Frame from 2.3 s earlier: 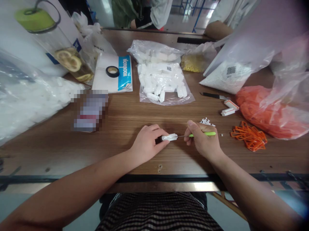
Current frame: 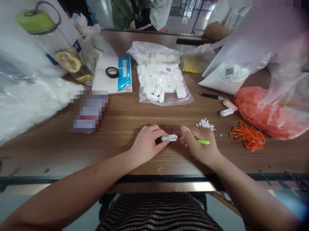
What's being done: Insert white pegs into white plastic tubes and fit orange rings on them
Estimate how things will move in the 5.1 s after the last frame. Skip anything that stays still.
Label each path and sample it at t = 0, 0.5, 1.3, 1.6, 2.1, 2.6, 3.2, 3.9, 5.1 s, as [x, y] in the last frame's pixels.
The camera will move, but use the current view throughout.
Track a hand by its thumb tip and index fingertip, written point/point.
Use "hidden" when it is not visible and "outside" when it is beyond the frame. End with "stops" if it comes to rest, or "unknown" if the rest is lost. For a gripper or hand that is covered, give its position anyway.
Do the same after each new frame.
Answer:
green-handled needle tool: [194, 141] [196, 133] [195, 134] [193, 137] [196, 136] [192, 140] [198, 137] [196, 135] [197, 133]
right hand: [182, 129]/[183, 143] [189, 119]/[187, 135] [187, 121]/[186, 136] [182, 126]/[183, 140] [188, 123]/[186, 138] [181, 130]/[185, 144] [187, 124]/[188, 140] [186, 123]/[186, 138] [189, 120]/[188, 136]

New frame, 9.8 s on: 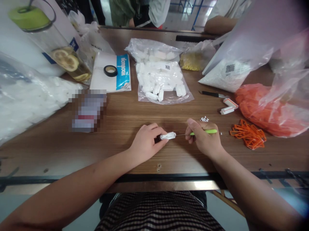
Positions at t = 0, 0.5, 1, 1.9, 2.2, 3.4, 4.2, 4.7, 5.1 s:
white plastic tube: [168, 136] [167, 136] [168, 136] [167, 136] [165, 135] [163, 130] [164, 132] [166, 134] [168, 137]
green-handled needle tool: [196, 133] [191, 135] [195, 134] [185, 128] [183, 126] stops
orange plastic ring: hidden hidden hidden hidden hidden [251, 126] [167, 134] [175, 149] [173, 157]
left hand: [167, 139]/[167, 138] [167, 138]/[167, 137] [167, 139]/[167, 138] [167, 141]/[165, 137] [165, 138]/[167, 131] [163, 131]/[166, 119] [165, 135]/[169, 125] [167, 137]/[169, 126] [169, 140]/[173, 129]
right hand: [188, 119]/[187, 136] [180, 124]/[184, 139] [185, 121]/[186, 138] [186, 128]/[179, 126] [206, 124]/[198, 120] [258, 125]/[257, 128] [173, 145]/[167, 145] [180, 150]/[182, 153] [183, 159]/[185, 161]

